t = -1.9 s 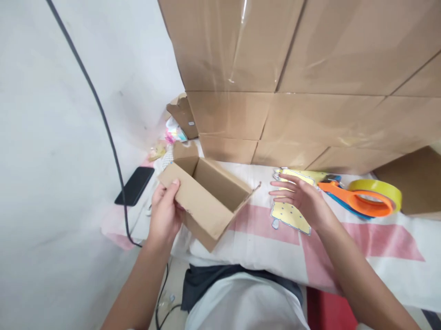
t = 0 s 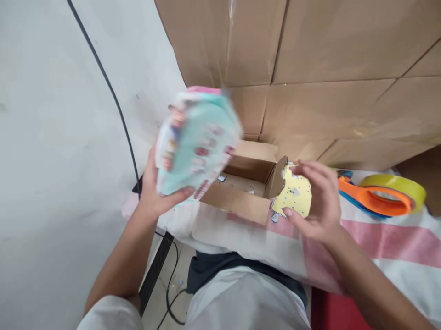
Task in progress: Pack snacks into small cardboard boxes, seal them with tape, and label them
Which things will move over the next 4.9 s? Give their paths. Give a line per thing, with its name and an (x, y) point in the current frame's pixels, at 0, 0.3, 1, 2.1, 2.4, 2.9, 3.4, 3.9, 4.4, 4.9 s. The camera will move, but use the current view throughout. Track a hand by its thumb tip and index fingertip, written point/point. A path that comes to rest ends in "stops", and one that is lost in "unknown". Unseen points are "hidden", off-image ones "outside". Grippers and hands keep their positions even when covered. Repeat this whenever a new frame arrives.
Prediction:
small cardboard box: (238, 182) (238, 182) (232, 179) (235, 177) (232, 174) (235, 169) (228, 168) stops
pastel snack bag: (197, 142) (239, 179) hidden hidden hidden hidden hidden hidden hidden hidden
orange tape dispenser with yellow roll: (380, 195) (380, 195) (380, 195) (380, 195) (380, 195) (387, 185) (379, 184) (369, 185) (375, 179) (367, 178)
left hand: (185, 180)/(171, 151) (223, 197)/(245, 158) (202, 190)/(205, 174) (220, 175)/(220, 163) (241, 192)/(239, 173) (253, 181)/(247, 161) (326, 216)/(339, 191) (347, 199)/(345, 204) (354, 195)/(352, 205) (357, 199)/(350, 209)
right hand: (279, 206)/(307, 165) (249, 200)/(232, 158) unknown

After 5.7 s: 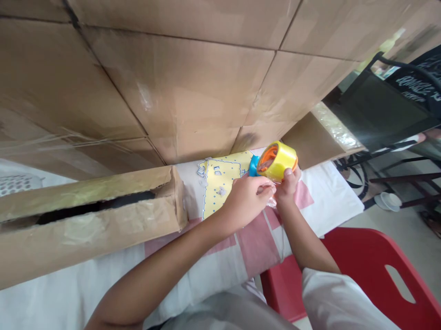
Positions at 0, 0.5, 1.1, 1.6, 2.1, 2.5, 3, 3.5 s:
orange tape dispenser with yellow roll: (274, 164) (269, 166) (263, 168) (270, 171) (282, 167) (281, 167) (273, 166) (283, 166)
strip of clear tape: hidden (280, 201) (275, 200) (275, 199) (273, 207) (273, 210) (264, 202) (267, 197)
left hand: (275, 188)/(276, 197) (281, 202)/(284, 205) (277, 197)/(279, 200) (276, 205)/(279, 206) (273, 210)/(277, 213) (270, 209)/(272, 218) (262, 205)/(268, 206) (268, 201)/(273, 202)

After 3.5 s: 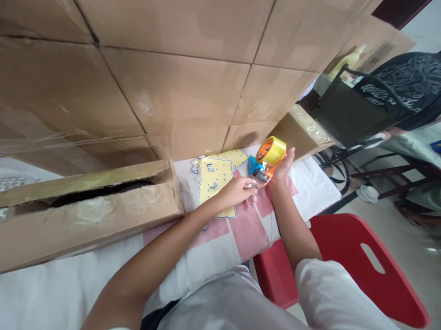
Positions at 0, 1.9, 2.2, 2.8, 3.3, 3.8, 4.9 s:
small cardboard box: (93, 209) (93, 209) (93, 209) (93, 209) (93, 209) (114, 207) (128, 202)
orange tape dispenser with yellow roll: (267, 159) (250, 136) (273, 149) (267, 171) stops
strip of clear tape: (256, 187) (263, 181) (268, 188) (254, 199) (202, 236) (20, 211) (28, 221)
left hand: (256, 191)/(261, 191) (266, 177)/(275, 178) (273, 185)/(278, 185) (263, 193)/(258, 149) (210, 243)/(195, 173) outside (0, 243)/(13, 224)
right hand: (295, 145)/(267, 148) (281, 86)/(248, 108) (301, 118)/(269, 132) (276, 161)/(272, 163) (205, 254)/(208, 248) (47, 205)/(95, 215) (31, 211)/(51, 215)

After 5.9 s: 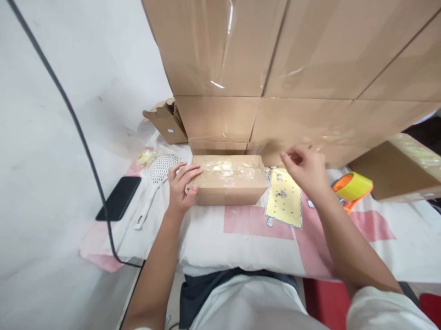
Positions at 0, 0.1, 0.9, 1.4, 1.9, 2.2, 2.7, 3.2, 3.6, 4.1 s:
small cardboard box: (227, 180) (227, 181) (223, 181) (222, 179) (221, 179) (217, 178) stops
small white label sticker: (283, 192) (283, 192) (280, 189) (279, 187) (280, 183) (277, 189) (276, 192) (267, 190) stops
left hand: (198, 185)/(203, 172) (198, 185)/(204, 174) (194, 191)/(194, 168) (193, 188)/(193, 168) (195, 188)/(193, 167) (189, 183)/(189, 164) (185, 182)/(186, 163) unknown
right hand: (284, 155)/(286, 161) (303, 166)/(305, 171) (271, 193)/(264, 189) (273, 188)/(271, 188) (278, 184)/(277, 182) (274, 189)/(273, 189) (269, 194)/(269, 192) (260, 192)/(260, 191) stops

